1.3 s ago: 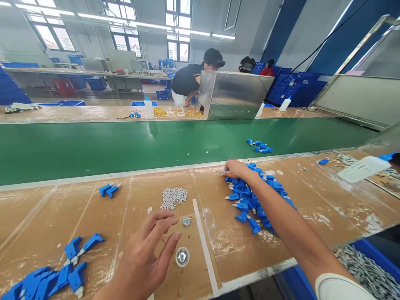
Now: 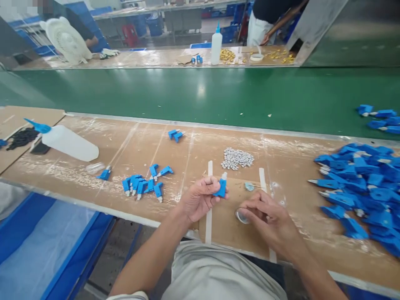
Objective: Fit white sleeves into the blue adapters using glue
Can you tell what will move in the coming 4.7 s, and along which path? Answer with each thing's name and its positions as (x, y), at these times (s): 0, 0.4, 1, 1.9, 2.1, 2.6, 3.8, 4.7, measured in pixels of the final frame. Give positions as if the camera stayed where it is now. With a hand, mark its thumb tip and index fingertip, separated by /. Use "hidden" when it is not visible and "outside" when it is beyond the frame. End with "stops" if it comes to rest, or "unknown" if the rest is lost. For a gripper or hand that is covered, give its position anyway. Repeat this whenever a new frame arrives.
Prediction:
blue adapter with white tip: (221, 187) (221, 193) (242, 210) (239, 211) (232, 205) (192, 181) (213, 188) (238, 186)
thin wooden glue stick: (242, 212) (249, 210) (260, 202) (252, 203) (261, 205) (260, 180) hidden hidden
small white sleeve: hidden hidden hidden hidden hidden hidden (225, 147) (271, 174)
left hand: (223, 186)/(220, 187) (225, 188)/(231, 187) (245, 200)/(252, 211) (239, 200)/(247, 212) (233, 198)/(243, 201) (198, 186)/(202, 177) (212, 184)/(218, 181) (235, 179)/(245, 177)
right hand: (243, 209)/(239, 212) (256, 206)/(255, 212) (275, 201)/(272, 201) (265, 203)/(265, 203) (273, 202)/(271, 200) (274, 182)/(271, 180) (227, 145)/(227, 150) (273, 175)/(269, 173)

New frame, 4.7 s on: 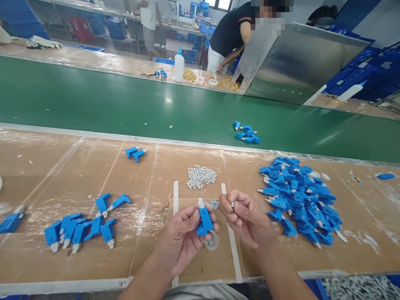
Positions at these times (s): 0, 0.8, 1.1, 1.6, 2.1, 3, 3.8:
blue adapter with white tip: (204, 220) (210, 229) (208, 227) (204, 225) (205, 232) (209, 244) (198, 247)
small white sleeve: (233, 204) (216, 222) (213, 222) (208, 220) (210, 227) (212, 239) (201, 239)
left hand: (201, 212)/(211, 208) (208, 221)/(217, 212) (207, 221)/(215, 211) (204, 220)/(213, 210) (206, 225)/(218, 219) (210, 235)/(221, 239) (200, 240)/(211, 237)
right hand: (235, 206)/(231, 203) (219, 223)/(217, 226) (217, 224)/(214, 226) (212, 224)/(212, 226) (211, 231)/(219, 230) (212, 246)/(220, 232) (212, 243)/(216, 240)

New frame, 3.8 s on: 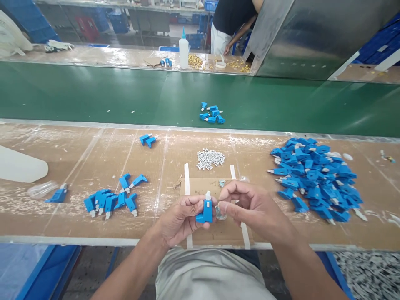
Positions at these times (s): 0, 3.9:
handful of blue adapters: (212, 113) (240, 101)
left hand: (208, 204)/(218, 203) (261, 109)/(257, 106)
right hand: (218, 204)/(221, 204) (276, 172)/(272, 185)

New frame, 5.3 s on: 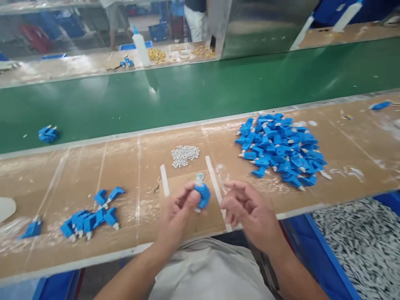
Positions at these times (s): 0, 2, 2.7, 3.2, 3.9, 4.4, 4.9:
blue adapter with white tip: (202, 195) (170, 201) (191, 202) (190, 205) (184, 205) (174, 197) (174, 198)
thin wooden glue stick: hidden hidden (197, 194) (196, 195) (198, 200) (198, 173) hidden
left hand: (197, 192)/(203, 188) (167, 197)/(169, 194) (187, 198)/(195, 202) (188, 200)/(196, 205) (181, 199)/(187, 201) (172, 193)/(177, 193) (172, 194)/(178, 195)
right hand: (225, 200)/(222, 189) (198, 211)/(195, 217) (209, 190)/(208, 189) (206, 192)/(203, 191) (208, 193)/(206, 194) (201, 174)/(200, 175) (189, 162)/(190, 165)

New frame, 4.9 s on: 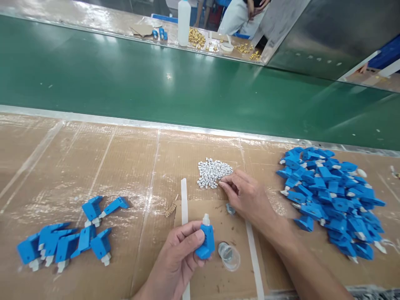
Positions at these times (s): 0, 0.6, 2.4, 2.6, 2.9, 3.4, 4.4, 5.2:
blue adapter with white tip: (206, 240) (216, 247) outside outside outside (283, 287) (299, 294) (189, 132)
small white sleeve: (219, 182) (249, 193) hidden hidden (314, 271) (282, 260) hidden hidden
left hand: (204, 232)/(210, 234) (213, 234)/(220, 238) (253, 294)/(247, 271) (279, 295)/(270, 282) (288, 278)/(286, 273) (281, 269)/(274, 261) (309, 287)/(304, 281) (186, 124)/(175, 113)
right hand: (224, 182)/(222, 185) (249, 204)/(247, 214) unknown

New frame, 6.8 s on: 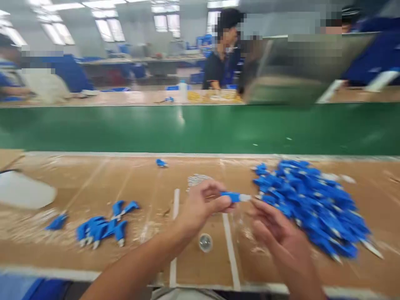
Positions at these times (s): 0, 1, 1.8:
blue adapter with white tip: (233, 197) (195, 216) (193, 217)
left hand: (246, 201)/(236, 194) (196, 215)/(202, 211) (195, 214)/(199, 218)

